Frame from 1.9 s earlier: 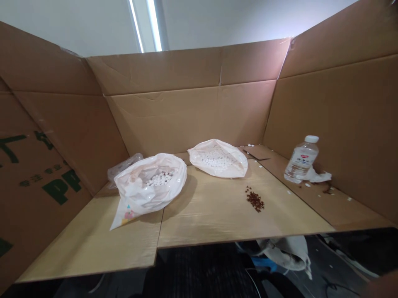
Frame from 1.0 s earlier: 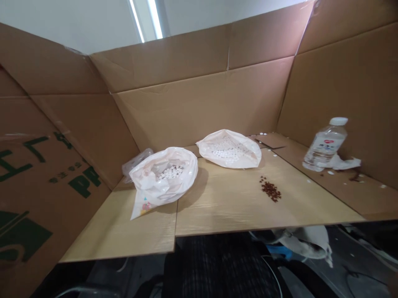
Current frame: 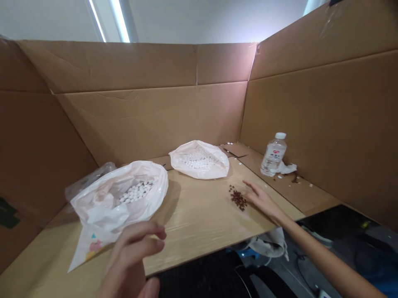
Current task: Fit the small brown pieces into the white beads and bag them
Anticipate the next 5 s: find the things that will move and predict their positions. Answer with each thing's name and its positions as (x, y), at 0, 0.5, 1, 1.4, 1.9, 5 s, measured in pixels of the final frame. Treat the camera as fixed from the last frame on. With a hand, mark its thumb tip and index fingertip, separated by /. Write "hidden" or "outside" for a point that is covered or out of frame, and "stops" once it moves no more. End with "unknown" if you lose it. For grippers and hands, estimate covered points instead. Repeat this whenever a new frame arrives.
pile of small brown pieces: (238, 199) (233, 195) (213, 206) (201, 206) (183, 206) (183, 206)
right hand: (242, 191)/(240, 181) (225, 199)/(224, 182) (207, 192)/(204, 193) (181, 193)/(176, 200) (185, 183)/(180, 187) (193, 166)/(198, 162)

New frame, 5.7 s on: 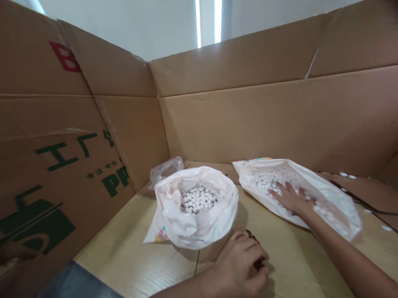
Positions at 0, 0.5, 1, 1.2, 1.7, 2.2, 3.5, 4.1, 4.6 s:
left hand: (266, 274)/(268, 265) (268, 275)/(268, 266) (268, 272)/(272, 270) (267, 271)/(272, 272) (268, 267)/(271, 274) stops

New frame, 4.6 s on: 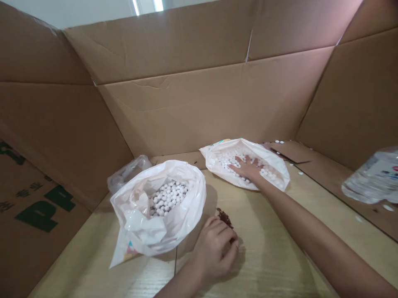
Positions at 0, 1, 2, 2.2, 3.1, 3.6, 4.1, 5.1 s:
left hand: (236, 242)/(237, 247) (237, 244)/(238, 249) (237, 245)/(238, 250) (236, 245)/(237, 250) (236, 245)/(234, 250) (237, 246)/(235, 255) (237, 246)/(233, 255) (238, 247)/(234, 259)
right hand: (228, 164)/(237, 158) (230, 166)/(235, 158) (232, 164)/(227, 159) (226, 163)/(225, 157) (219, 158)/(221, 156) (220, 158)/(221, 157) (220, 159)/(221, 156) (220, 161)/(225, 155)

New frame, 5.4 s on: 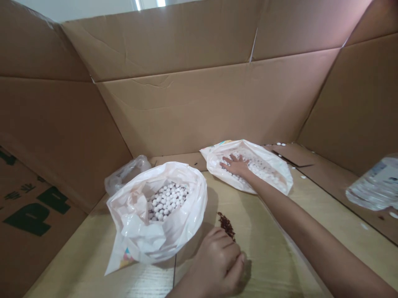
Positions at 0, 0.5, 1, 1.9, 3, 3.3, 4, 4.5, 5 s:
right hand: (220, 163)/(223, 158) (224, 162)/(225, 157) (221, 165)/(222, 160) (224, 164)/(226, 160) (227, 164)/(227, 161) (229, 165)/(229, 161) (230, 167)/(230, 162) (229, 166)/(230, 162) (228, 167)/(227, 165)

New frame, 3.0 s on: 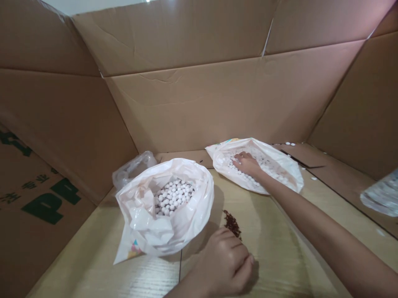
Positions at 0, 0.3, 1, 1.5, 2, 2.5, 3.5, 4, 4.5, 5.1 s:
left hand: (250, 258)/(244, 269) (251, 259)/(244, 270) (250, 260)/(243, 270) (251, 259)/(243, 270) (250, 259)/(242, 268) (250, 258)/(242, 268) (249, 260)/(243, 271) (249, 260)/(242, 272) (247, 257)/(240, 269) (245, 252)/(240, 266)
right hand: (233, 162)/(233, 159) (235, 163)/(236, 160) (236, 165)/(237, 161) (235, 165)/(236, 160) (234, 165)/(233, 163) (233, 163)/(235, 164) (233, 166)/(233, 168) (241, 157)/(243, 165) (252, 149)/(246, 153) (254, 152)/(253, 155)

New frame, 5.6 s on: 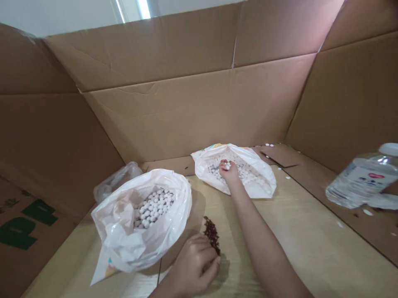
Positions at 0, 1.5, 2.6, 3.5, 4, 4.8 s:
handful of white beads: (227, 166) (224, 212) (224, 214) (216, 232) stops
left hand: (217, 258)/(213, 272) (205, 234)/(211, 235) (209, 233)/(210, 229) (210, 238)/(211, 238) stops
right hand: (226, 154)/(223, 159) (214, 197)/(218, 210) (214, 194)/(217, 213) (206, 211)/(211, 240) (205, 215)/(212, 246) (204, 217)/(213, 245)

